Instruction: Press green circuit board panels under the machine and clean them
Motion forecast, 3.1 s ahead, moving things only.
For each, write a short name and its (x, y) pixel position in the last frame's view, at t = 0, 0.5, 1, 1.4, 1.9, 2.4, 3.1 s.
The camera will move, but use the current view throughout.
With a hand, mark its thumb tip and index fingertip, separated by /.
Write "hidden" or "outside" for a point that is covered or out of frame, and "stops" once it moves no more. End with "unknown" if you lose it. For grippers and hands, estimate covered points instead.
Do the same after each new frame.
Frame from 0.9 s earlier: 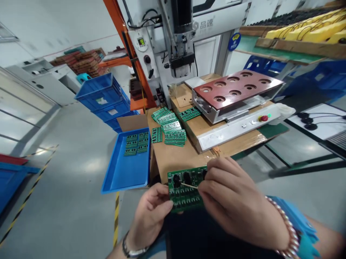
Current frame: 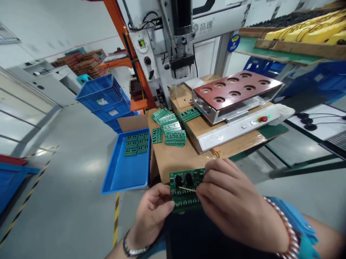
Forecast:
thin wooden stick: (188, 189) (191, 185) (191, 187) (191, 184) (189, 180) (187, 186) (188, 189)
right hand: (202, 194)/(200, 199) (204, 192)/(203, 197) (205, 193)/(203, 199) (205, 189)/(203, 195) (204, 186)/(202, 191) (201, 192)/(200, 198) (201, 195)/(202, 203)

